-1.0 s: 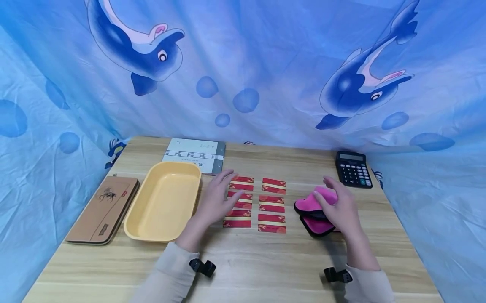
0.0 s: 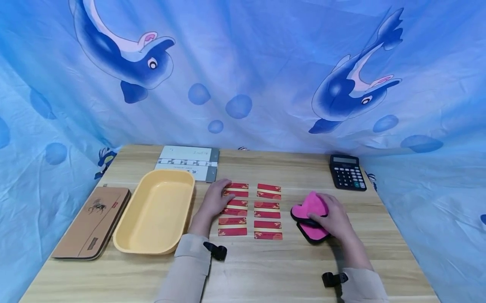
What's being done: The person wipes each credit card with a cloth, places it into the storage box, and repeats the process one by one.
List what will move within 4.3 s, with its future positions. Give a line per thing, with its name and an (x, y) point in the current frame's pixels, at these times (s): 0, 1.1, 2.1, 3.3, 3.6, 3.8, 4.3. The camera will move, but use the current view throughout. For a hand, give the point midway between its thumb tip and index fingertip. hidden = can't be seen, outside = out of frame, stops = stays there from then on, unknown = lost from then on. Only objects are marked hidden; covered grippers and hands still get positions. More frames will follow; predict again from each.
pink and gray cloth: (312, 215) (313, 214) (313, 214) (317, 209) (306, 210) (299, 211) (282, 198)
red card with gold stripe: (237, 190) (240, 190) (240, 187) (252, 182) (253, 182) (256, 185) (267, 190)
left hand: (229, 188) (230, 188) (232, 183) (243, 182) (241, 181) (244, 183) (258, 192)
right hand: (311, 204) (310, 202) (313, 202) (317, 195) (302, 199) (293, 200) (274, 191)

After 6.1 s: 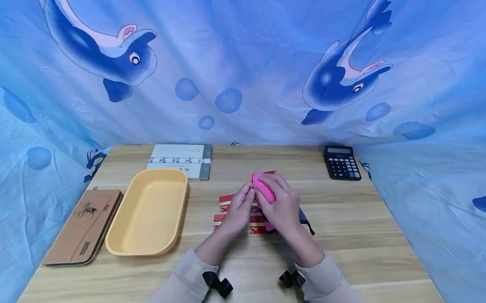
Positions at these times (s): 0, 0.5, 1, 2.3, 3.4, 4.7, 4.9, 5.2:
pink and gray cloth: (265, 193) (272, 191) (285, 191) (281, 194) (271, 190) (286, 192) (290, 193) (293, 193)
red card with gold stripe: (265, 175) (258, 184) (246, 176) (251, 183) (255, 181) (230, 171) (213, 166) (192, 161)
left hand: (254, 185) (247, 184) (234, 175) (238, 180) (241, 182) (213, 170) (195, 163) (171, 157)
right hand: (253, 183) (263, 180) (279, 176) (275, 181) (263, 178) (282, 178) (286, 178) (290, 179)

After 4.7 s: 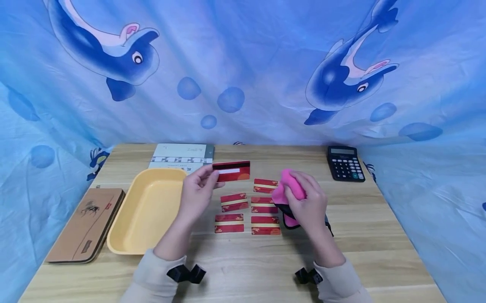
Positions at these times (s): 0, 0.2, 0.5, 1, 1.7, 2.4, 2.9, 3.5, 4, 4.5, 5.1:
pink and gray cloth: (288, 193) (291, 194) (295, 194) (300, 195) (307, 191) (308, 192) (307, 193) (307, 194) (304, 196) stops
red card with gold stripe: (232, 171) (215, 166) (193, 160) (169, 164) (168, 185) (165, 191) stops
left hand: (214, 169) (197, 163) (172, 157) (146, 163) (147, 182) (142, 182) (178, 165) (240, 177) (246, 182) (256, 184) (256, 186)
right hand: (284, 179) (288, 179) (293, 180) (299, 180) (305, 176) (306, 176) (307, 178) (307, 179) (303, 180) (300, 182) (297, 183)

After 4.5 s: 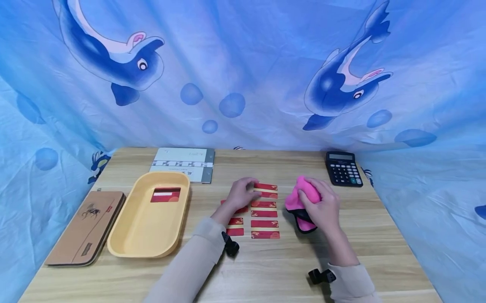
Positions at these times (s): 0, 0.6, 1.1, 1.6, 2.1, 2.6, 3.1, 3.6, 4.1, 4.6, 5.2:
pink and gray cloth: (302, 199) (300, 199) (300, 199) (294, 200) (283, 196) (268, 194) (280, 190) (262, 194) (279, 194) (289, 193) (285, 193)
red card with gold stripe: (266, 191) (264, 191) (263, 190) (259, 177) (260, 177) (270, 175) (266, 180) (267, 176) (254, 178) (250, 174) (243, 175)
left hand: (256, 187) (256, 189) (256, 186) (246, 174) (248, 174) (258, 183) (253, 179) (249, 181) (238, 178) (236, 180) (228, 174)
right hand: (299, 185) (296, 186) (297, 186) (289, 186) (279, 182) (262, 183) (275, 177) (254, 186) (274, 179) (286, 178) (282, 179)

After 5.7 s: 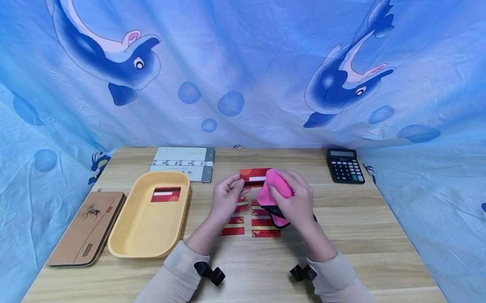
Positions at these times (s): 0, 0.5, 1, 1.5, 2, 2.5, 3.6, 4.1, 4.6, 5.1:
pink and gray cloth: (275, 193) (264, 193) (266, 192) (269, 191) (272, 194) (282, 194) (291, 194) stops
red card with gold stripe: (256, 178) (264, 177) (265, 175) (258, 182) (259, 183) (237, 178) (171, 171) (168, 182) (168, 188) (165, 191)
left hand: (239, 178) (248, 182) (251, 184) (247, 185) (245, 186) (218, 177) (151, 174) (147, 183) (148, 190) (150, 193)
right hand: (268, 178) (255, 185) (257, 182) (261, 182) (265, 182) (275, 180) (286, 180) stops

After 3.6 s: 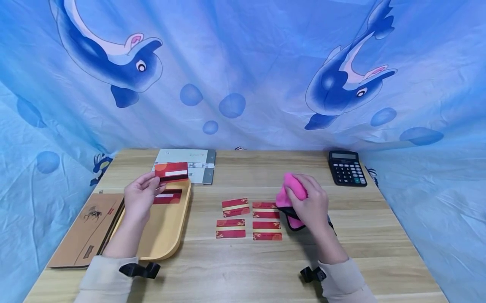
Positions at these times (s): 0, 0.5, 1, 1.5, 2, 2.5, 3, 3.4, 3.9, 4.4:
red card with gold stripe: (172, 172) (169, 183) (169, 190) (166, 192) (170, 196) stops
left hand: (152, 176) (148, 185) (149, 191) (151, 194) (154, 192) (188, 181) (224, 193) (228, 199) (225, 204) (228, 205)

